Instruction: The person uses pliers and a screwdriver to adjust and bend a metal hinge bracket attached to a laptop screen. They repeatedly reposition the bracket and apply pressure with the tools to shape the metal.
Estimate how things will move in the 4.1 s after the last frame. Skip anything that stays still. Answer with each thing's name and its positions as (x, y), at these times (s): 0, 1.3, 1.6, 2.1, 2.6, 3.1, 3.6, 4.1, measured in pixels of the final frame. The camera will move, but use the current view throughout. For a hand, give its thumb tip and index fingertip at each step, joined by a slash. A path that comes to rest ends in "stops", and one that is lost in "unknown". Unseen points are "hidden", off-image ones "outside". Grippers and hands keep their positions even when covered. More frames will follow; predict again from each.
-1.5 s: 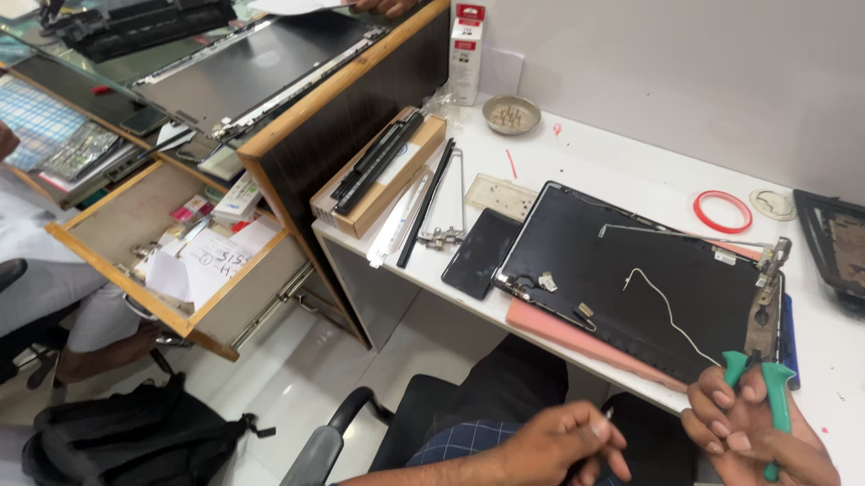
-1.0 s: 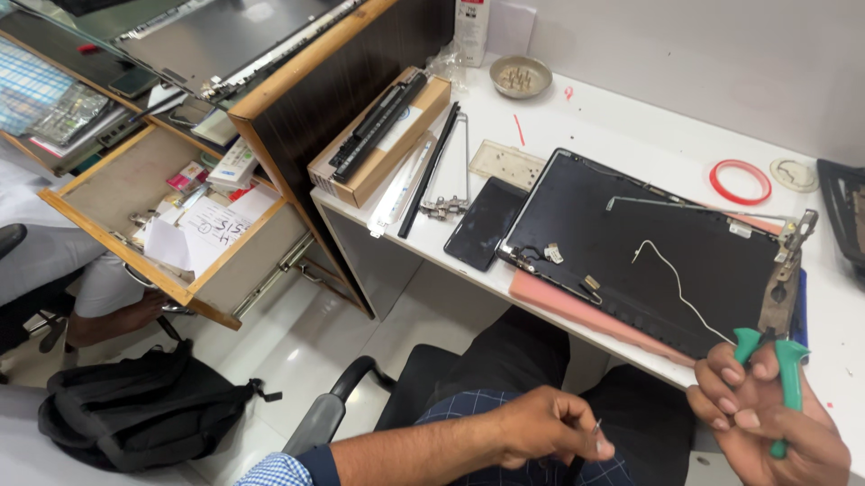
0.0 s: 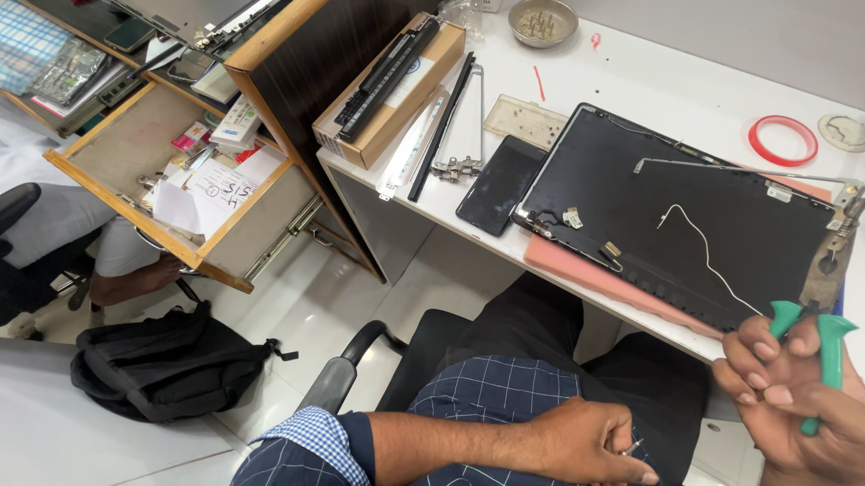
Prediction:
green-handled pliers: (819, 294) (753, 276) (751, 278) (764, 261) (790, 205) (716, 261) (695, 263) (677, 251)
metal hinge bracket with long arm: (833, 181) (795, 181) (799, 178) (799, 172) (794, 165) (761, 165) (729, 165) (698, 167)
black screwdriver with red cap: (631, 450) (672, 295) hidden hidden hidden (649, 333) hidden hidden
left hand: (643, 480)/(605, 454) (708, 307)/(686, 297) (742, 323)/(726, 313) (822, 369)/(801, 345) outside (634, 344)/(650, 328) (650, 327)/(636, 334) (649, 352)/(648, 342)
right hand: (786, 399)/(803, 369) (684, 350)/(713, 313) (699, 341)/(710, 308) (727, 317)/(721, 294) (682, 314)/(699, 271) (644, 326)/(675, 297) (631, 323)/(653, 297) (588, 315)/(607, 279)

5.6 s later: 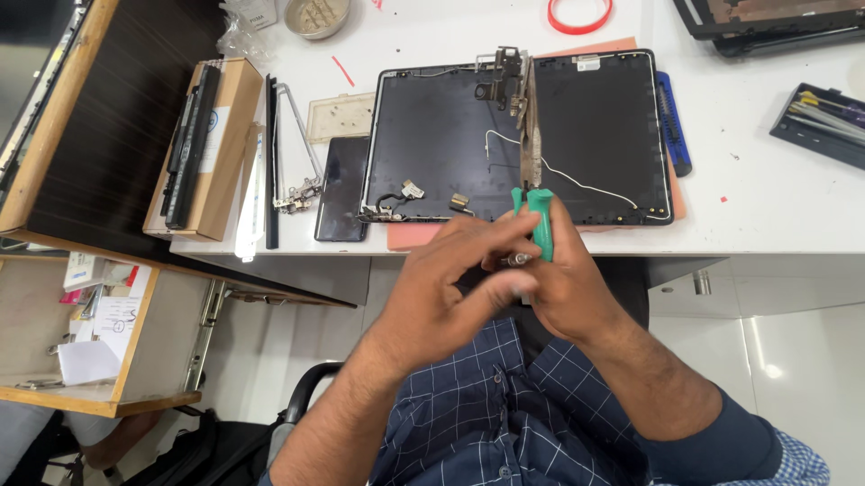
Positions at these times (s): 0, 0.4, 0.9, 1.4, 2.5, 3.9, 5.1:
green-handled pliers: (531, 175) (543, 173) (547, 170) (562, 160) (690, 124) (579, 169) (523, 264)
metal hinge bracket with long arm: (503, 70) (517, 62) (521, 49) (526, 120) (546, 155) (449, 88) (477, 167)
black screwdriver with red cap: (516, 259) (535, 258) (535, 283) (468, 237) (479, 195) (379, 143) (391, 203)
left hand: (521, 287)/(524, 227) (533, 275)/(538, 249) (540, 295)/(541, 268) (481, 248)/(458, 214) (493, 194)/(485, 196) (396, 113)/(405, 114) (384, 154)/(402, 168)
right hand: (502, 258)/(512, 226) (514, 260)/(526, 235) (526, 262)/(535, 234) (543, 267)/(549, 214) (659, 211)/(664, 177) (569, 246)/(560, 222) (569, 337)/(548, 326)

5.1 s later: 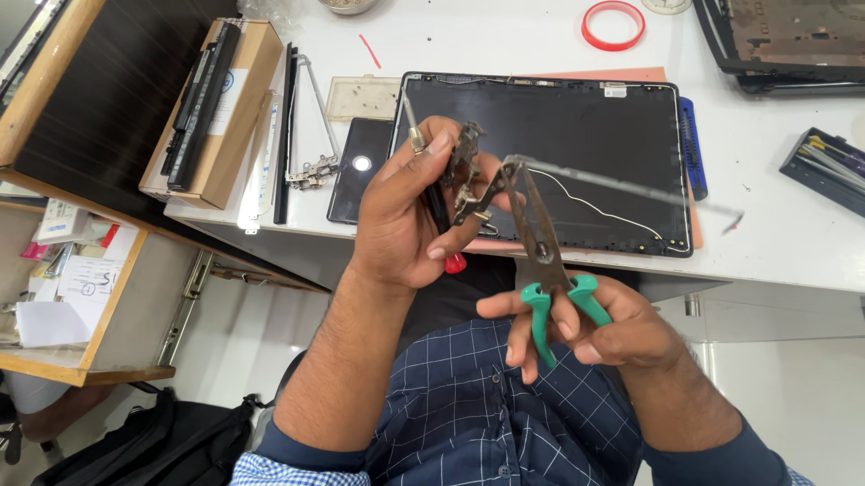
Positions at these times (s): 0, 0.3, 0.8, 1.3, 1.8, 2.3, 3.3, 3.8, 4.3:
green-handled pliers: (547, 267) (539, 274) (537, 276) (537, 277) (599, 216) (653, 215) (587, 284) (505, 354) (487, 363)
metal hinge bracket with long arm: (527, 163) (525, 182) (520, 188) (524, 189) (539, 155) (585, 270) (457, 262) (375, 277) (396, 312)
black screwdriver with red cap: (431, 189) (430, 194) (425, 202) (427, 202) (415, 214) (491, 353) (405, 278) (333, 275) (356, 285)
left hand: (432, 138)/(447, 155) (436, 136)/(446, 157) (433, 137)/(451, 152) (435, 138)/(455, 151) (469, 207)/(461, 201) (558, 374)/(537, 307) (451, 297)/(454, 284) (359, 290)/(386, 282) (371, 327)/(406, 295)
right hand: (588, 344)/(567, 331) (589, 342)/(563, 337) (585, 338)/(566, 336) (578, 347)/(570, 338) (584, 292)/(588, 282) (585, 290)/(613, 290) (566, 356)/(564, 344) (525, 391)/(501, 354) (504, 385)/(499, 370)

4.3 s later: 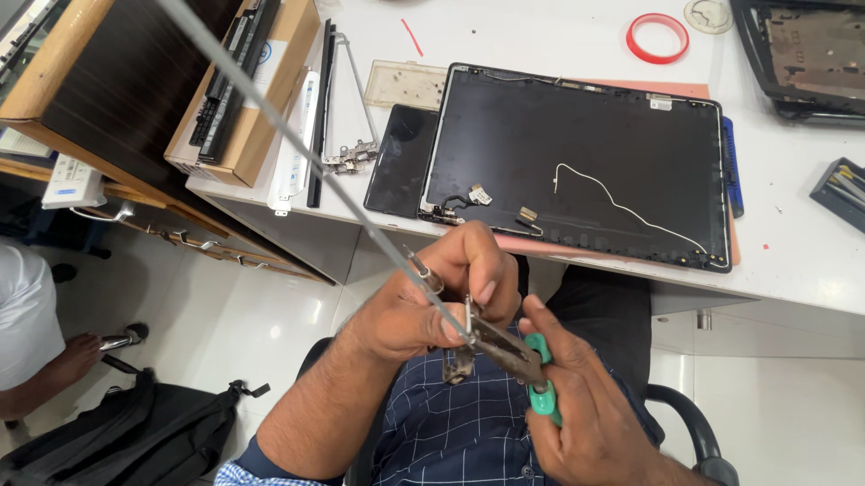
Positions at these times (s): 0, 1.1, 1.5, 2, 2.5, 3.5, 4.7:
green-handled pliers: (524, 364) (532, 392) (543, 385) (532, 382) (545, 378) (540, 369) (622, 254)
metal hinge bracket with long arm: (443, 308) (426, 396) (458, 362) (462, 346) (448, 355) (480, 326) (465, 174)
black screwdriver with red cap: (428, 278) (423, 306) (432, 303) (431, 303) (431, 306) (442, 295) (397, 205)
left hand: (452, 324)/(473, 292) (436, 378)/(465, 346) (463, 362)/(484, 337) (467, 350)/(493, 332) (457, 351)/(489, 343) (478, 333)/(499, 330) (453, 193)/(431, 192)
right hand: (540, 388)/(539, 373) (534, 397)/(549, 388) (537, 386)/(555, 379) (540, 380)/(545, 355) (522, 377)/(541, 353) (538, 378)/(542, 354) (593, 345)/(592, 303)

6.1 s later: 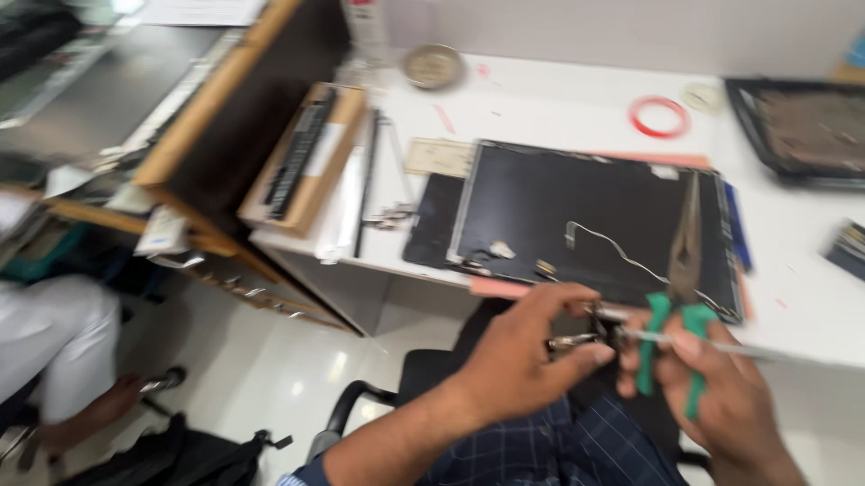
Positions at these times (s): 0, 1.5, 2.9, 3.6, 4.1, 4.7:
green-handled pliers: (683, 283) (685, 288) (616, 313) (595, 366) (587, 380) (589, 380)
metal hinge bracket with long arm: (635, 333) (663, 312) (530, 241) (543, 250) (544, 264) (546, 270)
black screwdriver with red cap: (565, 343) (603, 335) (486, 300) (483, 306) (474, 312) (472, 313)
left hand: (604, 358)/(591, 293) (626, 364)/(625, 338) (539, 295)/(531, 278) (537, 309)/(550, 277) (534, 323)/(547, 289) (536, 323)/(548, 294)
right hand: (689, 336)/(658, 345) (665, 314)/(670, 292) (625, 391)/(598, 353) (642, 441)/(595, 417) (644, 455)/(611, 439) (642, 452)/(617, 436)

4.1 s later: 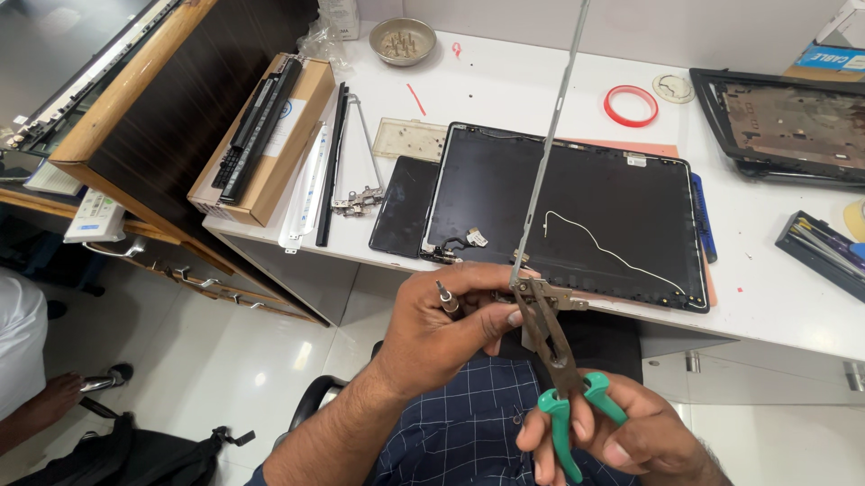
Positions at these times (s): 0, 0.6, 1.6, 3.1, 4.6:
green-handled pliers: (562, 370) (564, 369) (554, 371) (566, 333) (547, 360)
metal hinge bracket with long arm: (522, 254) (523, 259) (524, 262) (521, 244) (505, 267)
black screwdriver with red cap: (450, 304) (448, 306) (442, 306) (482, 353) (442, 344)
left hand: (513, 315)/(526, 280) (515, 315)/(527, 285) (523, 332)/(516, 303) (516, 298)/(514, 275) (508, 317)/(511, 292)
right hand: (618, 444)/(585, 428) (615, 440)/(591, 425) (605, 436)/(581, 423) (572, 385)/(575, 346) (545, 406)/(558, 371)

